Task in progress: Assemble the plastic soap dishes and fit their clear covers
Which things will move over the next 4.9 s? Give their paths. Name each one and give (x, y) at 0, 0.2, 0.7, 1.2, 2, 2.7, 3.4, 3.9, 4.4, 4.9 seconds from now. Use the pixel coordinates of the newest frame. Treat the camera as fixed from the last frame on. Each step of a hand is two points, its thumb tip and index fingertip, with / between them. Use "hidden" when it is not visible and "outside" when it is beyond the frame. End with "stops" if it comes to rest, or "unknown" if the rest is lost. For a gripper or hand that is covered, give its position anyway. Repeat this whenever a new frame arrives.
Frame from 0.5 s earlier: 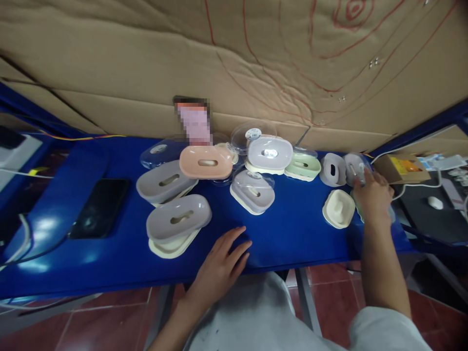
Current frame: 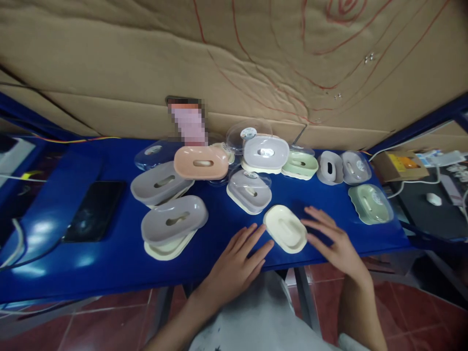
cream soap dish base: (285, 229) (274, 241) (257, 248) (261, 247) hidden hidden hidden hidden hidden hidden
grey slotted soap dish insert: (330, 168) (331, 168) (279, 227) (302, 221) (247, 241) (250, 242) (252, 246) (254, 249) (329, 188) (333, 176)
clear cover with sticker: (252, 179) (252, 179) (252, 179) (252, 179) (252, 179) (261, 197) (254, 241) (256, 246) (329, 185) (335, 173)
grey slotted soap dish insert: (265, 152) (265, 152) (265, 152) (265, 152) (265, 152) (265, 152) (265, 152) (265, 152) (265, 152) (282, 189)
left hand: (260, 258)/(273, 244) (262, 260)/(271, 251) (246, 261)/(253, 240) (244, 266)/(251, 260) (239, 260)/(249, 242) (233, 256)/(229, 228) (241, 260)/(243, 237) (241, 268)/(242, 245) (240, 259)/(248, 241) (247, 244)/(255, 229)
right hand: (308, 235)/(301, 220) (319, 184)/(330, 170) (286, 255)/(278, 247) (332, 216)/(322, 210) (255, 265)/(240, 260) (271, 220)/(264, 205) (263, 265)/(248, 258) (264, 268)/(252, 262) (324, 200)/(333, 184) (293, 209)/(284, 201)

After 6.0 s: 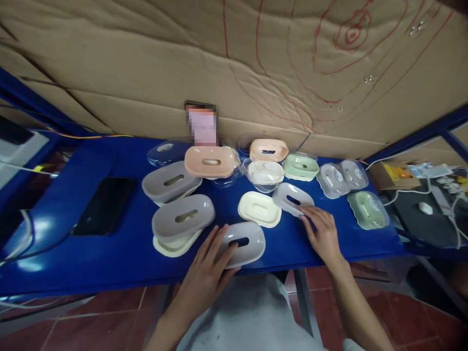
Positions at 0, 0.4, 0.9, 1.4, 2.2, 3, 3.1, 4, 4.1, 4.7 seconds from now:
grey slotted soap dish insert: (240, 244) (233, 232) (235, 208) (235, 208) (235, 208) (235, 208) (235, 208) (235, 208) (235, 208) (237, 227)
grey slotted soap dish insert: (293, 200) (312, 198) (312, 198) (307, 217) (249, 249) (261, 239) (263, 239) (290, 231) (314, 224) (334, 209)
cream soap dish base: (260, 209) (271, 209) (278, 241) (260, 246) hidden hidden hidden hidden hidden hidden
clear cover with sticker: (262, 176) (262, 176) (262, 176) (262, 176) (262, 176) (299, 215) (296, 222) (290, 228) (316, 222) (336, 206)
left hand: (233, 262)/(238, 245) (227, 250)/(236, 233) (259, 263)/(267, 254) (242, 269)/(255, 259) (245, 272)/(251, 256) (248, 257)/(253, 230) (250, 256)/(250, 225) (249, 256)/(256, 234) (240, 243)/(247, 228) (232, 246)/(239, 240)
right hand: (305, 219)/(300, 209) (274, 239)/(270, 224) (280, 217)/(275, 200) (307, 235)/(302, 222) (271, 229)/(266, 213) (301, 235)/(300, 214) (299, 241)/(296, 219) (290, 247)/(290, 227) (310, 235)/(316, 218) (301, 178)/(299, 171)

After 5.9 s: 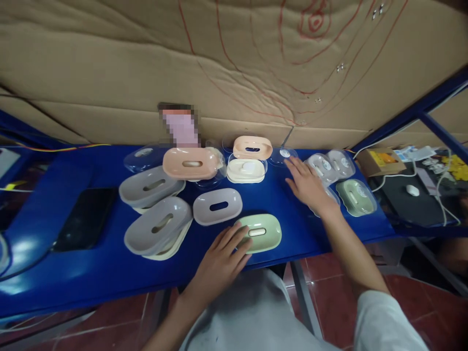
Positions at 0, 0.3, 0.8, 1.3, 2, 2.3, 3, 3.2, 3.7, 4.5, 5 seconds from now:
green soap dish: (257, 233) (248, 236) (253, 232) (253, 235) (254, 231) (264, 212) (290, 160) stops
clear cover with sticker: (283, 156) (282, 160) (252, 226) (252, 232) (253, 229) (264, 209) (292, 157) stops
clear cover with sticker: (247, 168) (247, 168) (247, 168) (247, 168) (247, 168) (247, 168) (245, 177) (260, 214) (250, 234) (243, 228) (256, 200)
peach slotted soap dish insert: (252, 148) (252, 148) (252, 148) (252, 148) (252, 148) (252, 148) (252, 148) (252, 148) (245, 159) (258, 182) (296, 213)
cream soap dish base: (246, 172) (246, 172) (246, 172) (246, 172) (246, 172) (246, 172) (246, 172) (246, 172) (243, 175) (252, 196) (287, 227)
left hand: (248, 253)/(253, 242) (238, 257)/(244, 247) (243, 247)/(238, 219) (241, 249)/(240, 221) (243, 249)/(240, 220) (243, 249)/(242, 221) (238, 248)/(246, 230) (239, 250)/(248, 235) (238, 252)/(244, 238) (234, 246)/(237, 235) (250, 229)/(256, 211)
right hand: (287, 179)/(283, 161) (276, 172)/(277, 150) (254, 252)/(247, 219) (251, 258)/(238, 239) (252, 251)/(238, 238) (264, 227)/(258, 213) (262, 188)/(258, 185) (282, 222)/(273, 214) (254, 177)/(249, 162) (261, 196)/(259, 186) (293, 231)/(295, 219)

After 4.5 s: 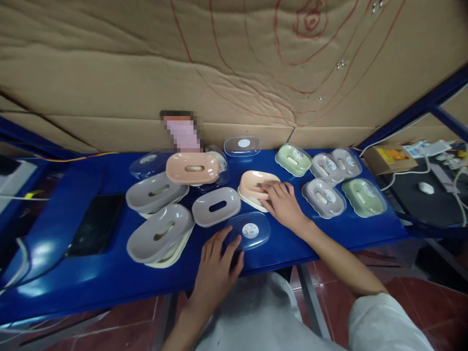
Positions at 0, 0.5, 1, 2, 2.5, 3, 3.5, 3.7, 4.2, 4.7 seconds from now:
clear cover with sticker: (246, 231) (259, 202) (267, 184) (269, 192) (251, 234) (249, 231) (251, 230) (251, 230) (253, 224) (287, 204)
peach slotted soap dish insert: (260, 185) (299, 216) (275, 226) (245, 239) (243, 241) (243, 247) (250, 244) (252, 242) (256, 232) (286, 209)
cream soap dish base: (254, 199) (291, 230) (265, 237) hidden hidden hidden hidden hidden hidden hidden
left hand: (238, 250)/(240, 238) (253, 232)/(259, 213) (261, 249)/(267, 241) (242, 257)/(246, 252) (245, 255)/(237, 226) (245, 254)/(239, 228) (244, 255)/(239, 227) (243, 255)/(237, 227) (225, 250)/(224, 232) (214, 255)/(221, 243)
right hand: (263, 198)/(262, 188) (298, 233)/(300, 221) (276, 253)/(271, 233) (272, 206)/(266, 191) (258, 254)/(244, 242) (258, 252)/(248, 239) (254, 252)/(253, 226) (254, 255)/(252, 226) (255, 242)/(263, 215) (284, 223)/(300, 200)

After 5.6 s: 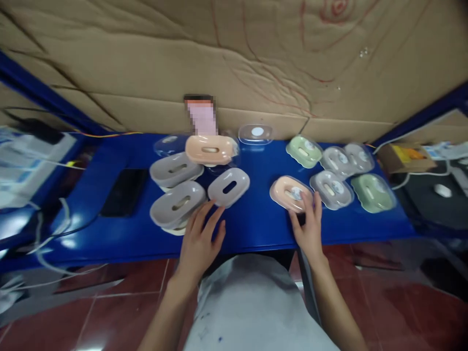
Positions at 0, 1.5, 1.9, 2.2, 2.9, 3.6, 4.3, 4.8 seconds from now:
grey slotted soap dish insert: (229, 187) (246, 202) (251, 192) (251, 190) (252, 194) (251, 192) (260, 172) (242, 188)
clear cover with sticker: (293, 193) (303, 178) stops
peach slotted soap dish insert: (291, 195) (301, 180) stops
peach slotted soap dish insert: (209, 149) (209, 149) (209, 149) (209, 149) (211, 152) (257, 166) (273, 150) (273, 150)
cream soap dish base: hidden hidden hidden hidden (192, 148) (210, 152) (243, 216) (239, 215)
left hand: (223, 223)/(226, 207) (233, 215)/(237, 215) (246, 206)/(251, 204) (243, 203)/(248, 202) (244, 207)/(246, 206) (224, 181)/(234, 172) (246, 231)/(257, 225) (235, 215)/(243, 201)
right hand: (294, 212)/(302, 194) (271, 216)/(259, 202) (258, 179)/(248, 167) (266, 156)/(261, 141) (229, 163)/(211, 152) (263, 180)/(256, 167) (259, 193)/(251, 183) (247, 221)/(233, 211)

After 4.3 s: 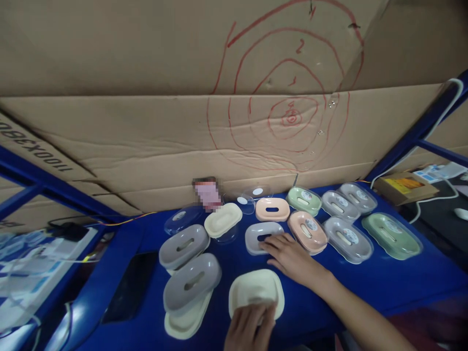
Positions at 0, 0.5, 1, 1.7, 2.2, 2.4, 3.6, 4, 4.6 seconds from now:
grey slotted soap dish insert: (264, 238) (248, 271) (252, 277) (252, 277) (263, 276) (251, 294) (252, 280) (247, 282) (309, 200)
peach slotted soap dish insert: (272, 209) (272, 209) (272, 209) (255, 252) (257, 226) stops
clear cover with sticker: (244, 204) (244, 204) (244, 204) (244, 204) (242, 211) (247, 214) (261, 272) (259, 272) (310, 194)
cream soap dish base: (223, 220) (223, 220) (223, 220) (223, 220) (223, 220) (223, 220) (223, 220) (223, 220) (250, 275)
left hand: (263, 315)/(274, 303) (247, 294)/(253, 273) (228, 301)/(239, 280) (239, 290)/(245, 270) (263, 294)/(264, 279) (251, 302)/(253, 294) (250, 301)/(257, 280) (250, 299)/(257, 278) (254, 286)/(263, 271)
right hand: (268, 257)/(259, 247) (261, 300)/(244, 288) (264, 256)/(251, 243) (271, 266)/(254, 256) (248, 207)/(251, 200) (263, 216)/(259, 214) (277, 300)/(258, 277) (276, 298)/(258, 274) (310, 209)/(312, 190)

